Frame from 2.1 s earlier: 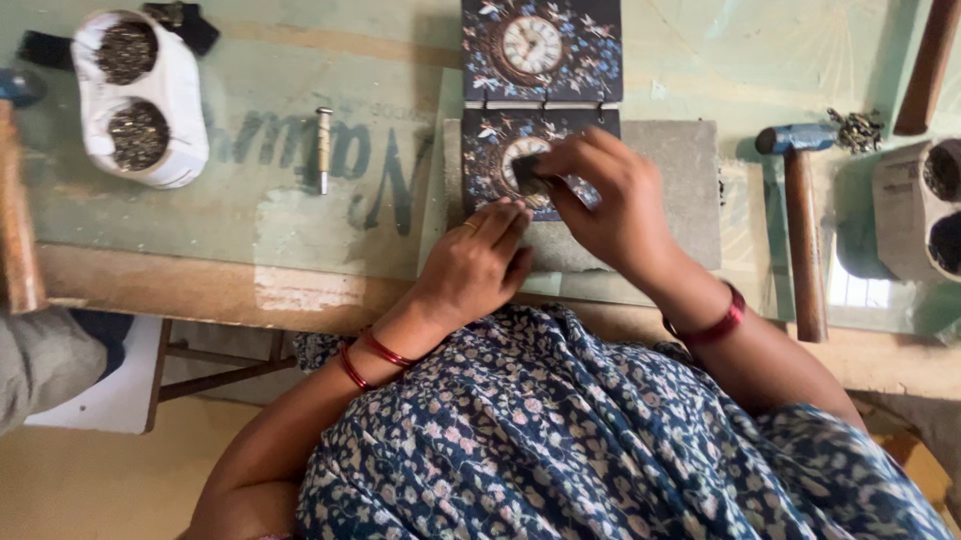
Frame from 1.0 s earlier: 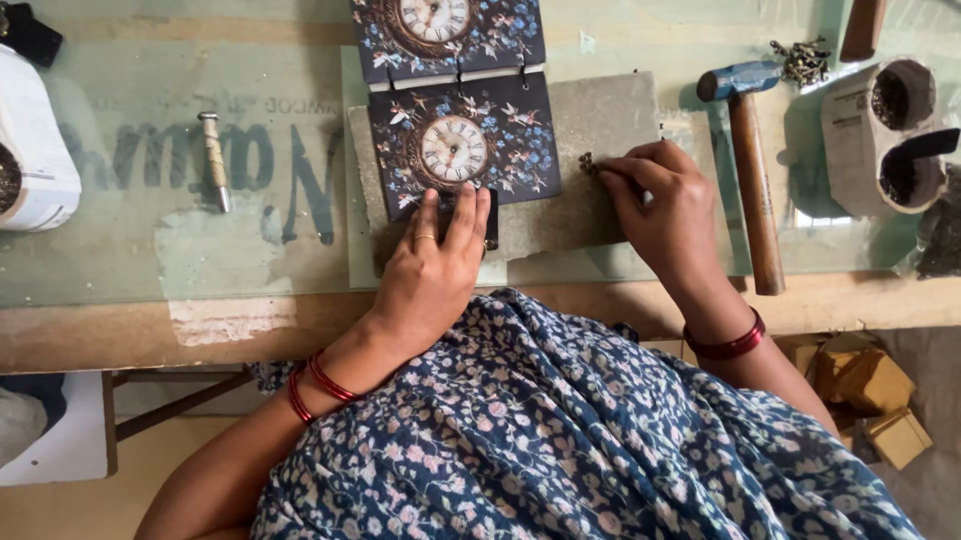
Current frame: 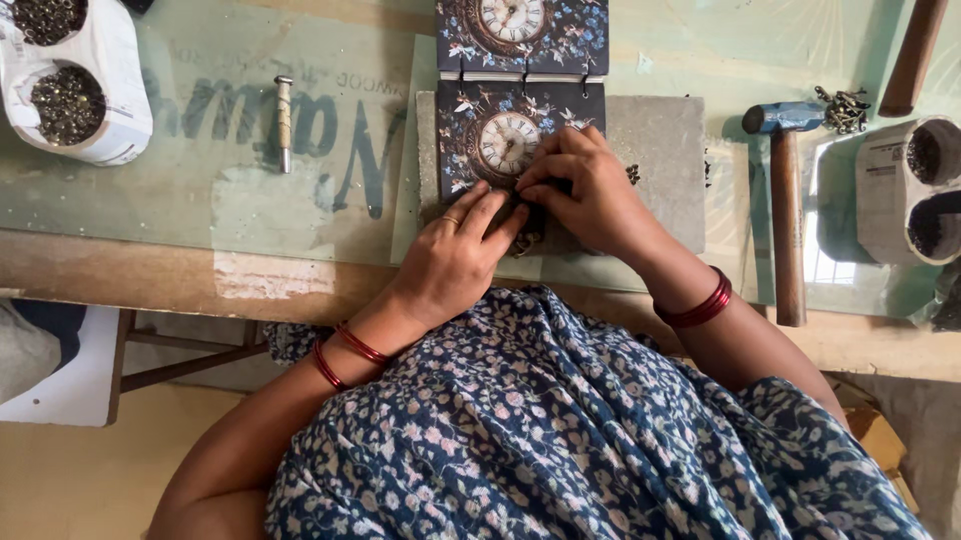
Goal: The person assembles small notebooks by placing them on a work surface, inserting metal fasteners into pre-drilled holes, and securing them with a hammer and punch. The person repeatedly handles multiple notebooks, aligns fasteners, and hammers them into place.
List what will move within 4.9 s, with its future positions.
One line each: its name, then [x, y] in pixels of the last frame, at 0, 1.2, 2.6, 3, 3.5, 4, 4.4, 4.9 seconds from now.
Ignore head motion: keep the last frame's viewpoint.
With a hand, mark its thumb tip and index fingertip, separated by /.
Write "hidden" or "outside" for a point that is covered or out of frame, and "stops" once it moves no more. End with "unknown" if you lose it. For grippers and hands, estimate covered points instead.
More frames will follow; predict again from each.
black leather clasp tab: [529, 222] [526, 212] [532, 220] [529, 199] [533, 201] [535, 192] [532, 213] [540, 199]
blue-headed hammer with wooden handle: [785, 192] [785, 192] [785, 192] [785, 192] [637, 222] [617, 211] [600, 233] [618, 217]
left hand: [496, 237]/[519, 209] [493, 234]/[526, 183] [495, 237]/[526, 211] [496, 235]/[524, 211] [529, 254]/[525, 223] stops
right hand: [532, 195]/[527, 185] [649, 173]/[642, 160] [538, 189]/[547, 175] [718, 174]/[759, 145] [664, 254]/[657, 192] [606, 245]/[591, 196] [618, 259]/[603, 207] [631, 254]/[627, 199]

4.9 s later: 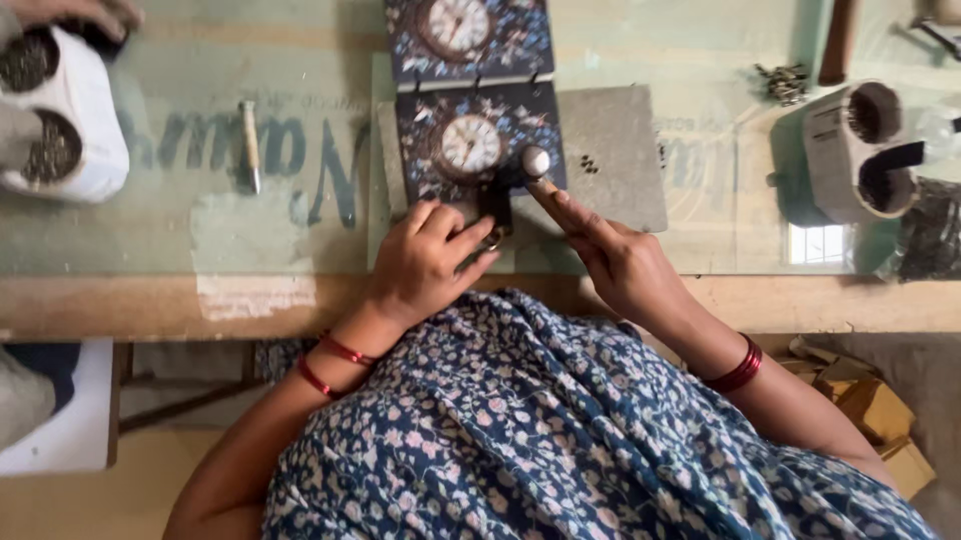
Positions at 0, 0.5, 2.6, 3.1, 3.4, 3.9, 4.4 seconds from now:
black leather clasp tab: [495, 207] [493, 234] hidden hidden hidden hidden hidden
blue-headed hammer with wooden handle: [568, 214] [757, 180] [722, 159] stops
pink butterfly-print notebook: hidden hidden hidden hidden hidden outside [408, 24]
left hand: [490, 263]/[485, 229] [517, 286]/[498, 214] [383, 267]/[374, 228] [361, 277]/[355, 242] [355, 289]/[352, 256] [372, 291]/[374, 263] [345, 139]/[363, 116]
right hand: [587, 248]/[574, 196] [733, 192]/[754, 145] unknown

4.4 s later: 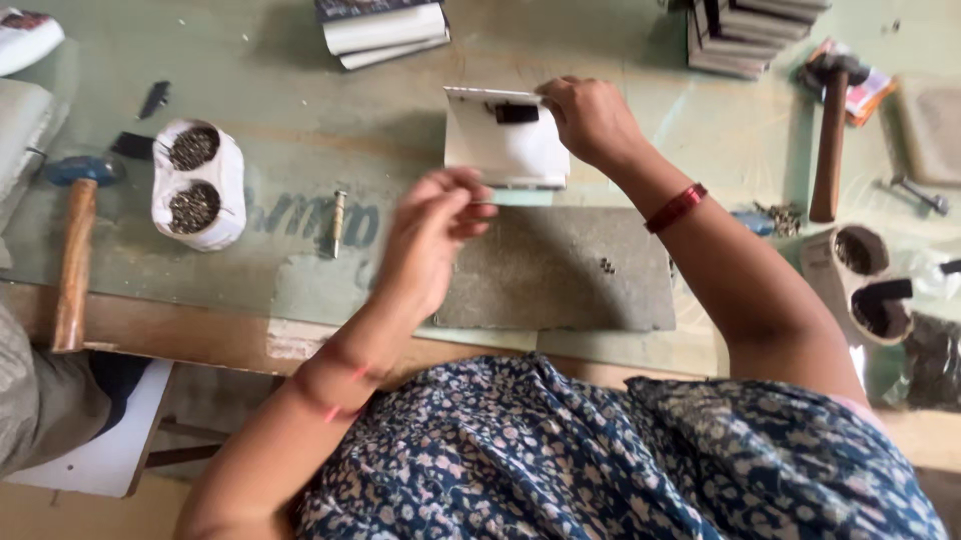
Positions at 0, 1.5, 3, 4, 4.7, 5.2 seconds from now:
pink butterfly-print notebook: [505, 135] [548, 164] [542, 139] [536, 144] [559, 151] [546, 145]
left hand: [459, 196]/[474, 183] [526, 239]/[545, 220] [539, 146]/[542, 134] [544, 156]/[548, 139] [553, 154]/[556, 141] [542, 155]/[550, 141]
right hand: [546, 102]/[541, 92] [703, 276]/[703, 266] [553, 159]/[555, 151] [555, 157]/[579, 152] [695, 267]/[697, 261] [689, 243]/[696, 243]

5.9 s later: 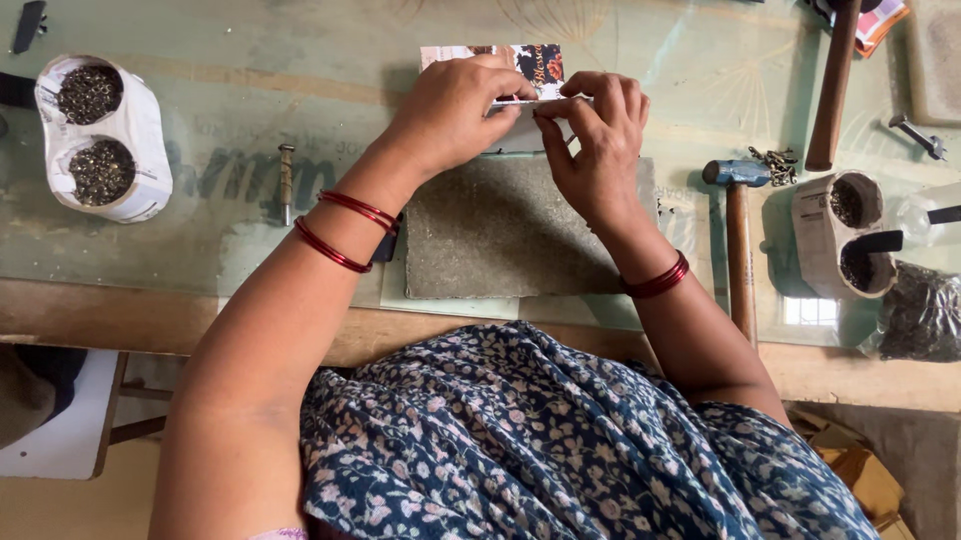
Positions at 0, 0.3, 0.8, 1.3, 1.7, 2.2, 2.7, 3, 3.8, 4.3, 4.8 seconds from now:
pink butterfly-print notebook: [514, 93] [516, 90] [493, 138] [496, 133] [504, 128] [495, 133] stops
black leather clasp tab: [386, 246] [386, 246] [386, 246] [386, 246] [389, 215] [513, 236] [512, 245] [513, 243] [513, 245] [508, 244] [508, 252]
left hand: [513, 107]/[525, 94] [514, 108]/[525, 94] [488, 250]/[493, 231] [487, 261]/[490, 236] [494, 267]/[498, 243] [483, 262]/[484, 228] [483, 258]/[494, 222] [491, 260]/[498, 219] [498, 260]/[509, 218] [482, 268]/[492, 239] [485, 265]/[495, 239]
right hand: [546, 121]/[548, 112] [546, 121]/[555, 100] [533, 252]/[514, 224] [525, 234]/[508, 216] [401, 209]/[392, 201] [540, 253]/[532, 236] [530, 270]/[517, 239] [533, 281]/[525, 251] [611, 231]/[615, 224] [515, 224]/[512, 216] [502, 226]/[503, 214]

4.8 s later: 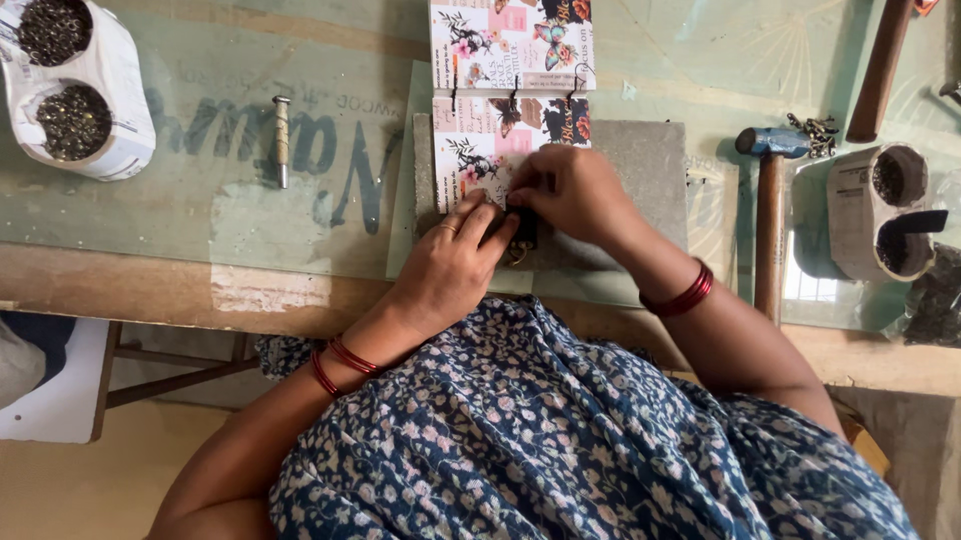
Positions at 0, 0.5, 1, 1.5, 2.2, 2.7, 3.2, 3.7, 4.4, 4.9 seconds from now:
blue-headed hammer with wooden handle: [770, 214] [770, 214] [770, 214] [770, 214] [770, 214] [770, 214] [770, 214] [704, 216] [617, 235] [602, 240]
left hand: [497, 245]/[509, 215] [493, 247]/[512, 212] [493, 245]/[524, 201] [498, 245]/[520, 216] [502, 246]/[518, 219] [502, 245]/[522, 216] [500, 249]/[515, 222] [519, 257]/[514, 227] [516, 263]/[513, 234] [517, 255]/[512, 228]
right hand: [517, 199]/[520, 185] [572, 178]/[576, 167] [630, 204]/[628, 194] [586, 204]/[587, 194] [541, 203]/[537, 194] [537, 198]/[539, 185] [684, 183]/[705, 158] [698, 244]/[713, 201] [601, 263]/[597, 214] [610, 265]/[600, 212]

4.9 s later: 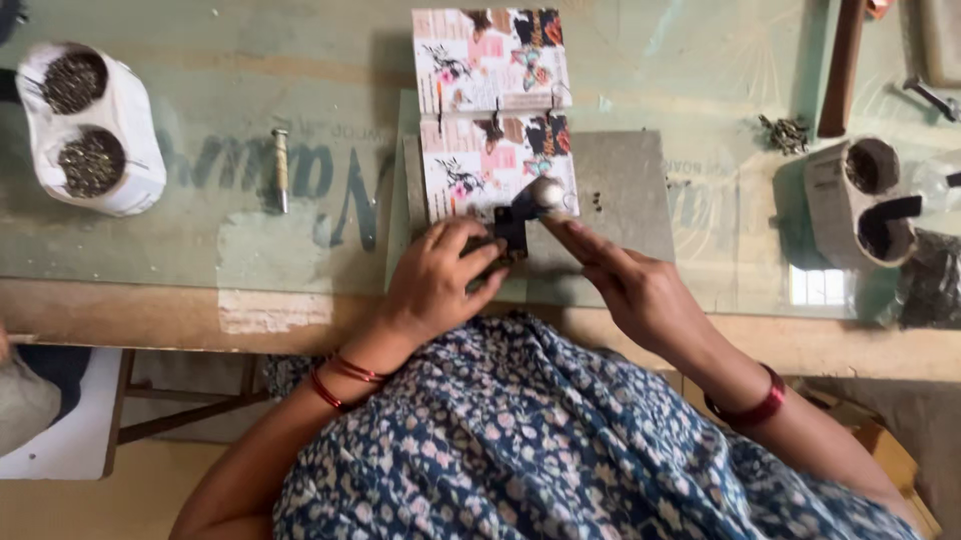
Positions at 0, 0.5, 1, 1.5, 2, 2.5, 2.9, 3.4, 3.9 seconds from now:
blue-headed hammer with wooden handle: [583, 243] [584, 239] [758, 226] [788, 247] stops
pink butterfly-print notebook: [495, 112] [495, 112] [495, 112] [512, 114] [489, 194] [793, 19] [794, 7] [772, 27] [772, 27]
black leather clasp tab: [510, 229] [508, 225] [499, 248] [511, 228] [637, 155] [752, 88] [837, 39] hidden hidden
left hand: [506, 265]/[499, 239] [498, 268]/[498, 241] [521, 281]/[508, 222] [512, 258]/[496, 221] [386, 173]/[440, 164] [520, 170]/[542, 162] [452, 187]/[466, 179] [491, 209]/[494, 201] [492, 211]/[492, 204]
right hand: [595, 269]/[580, 218] [585, 275]/[574, 225] [747, 244]/[769, 204] [561, 137]/[582, 120] [505, 280]/[505, 267] [780, 85]/[780, 56] [733, 82]/[767, 45] [789, 84]/[816, 62] [847, 175]/[861, 150]

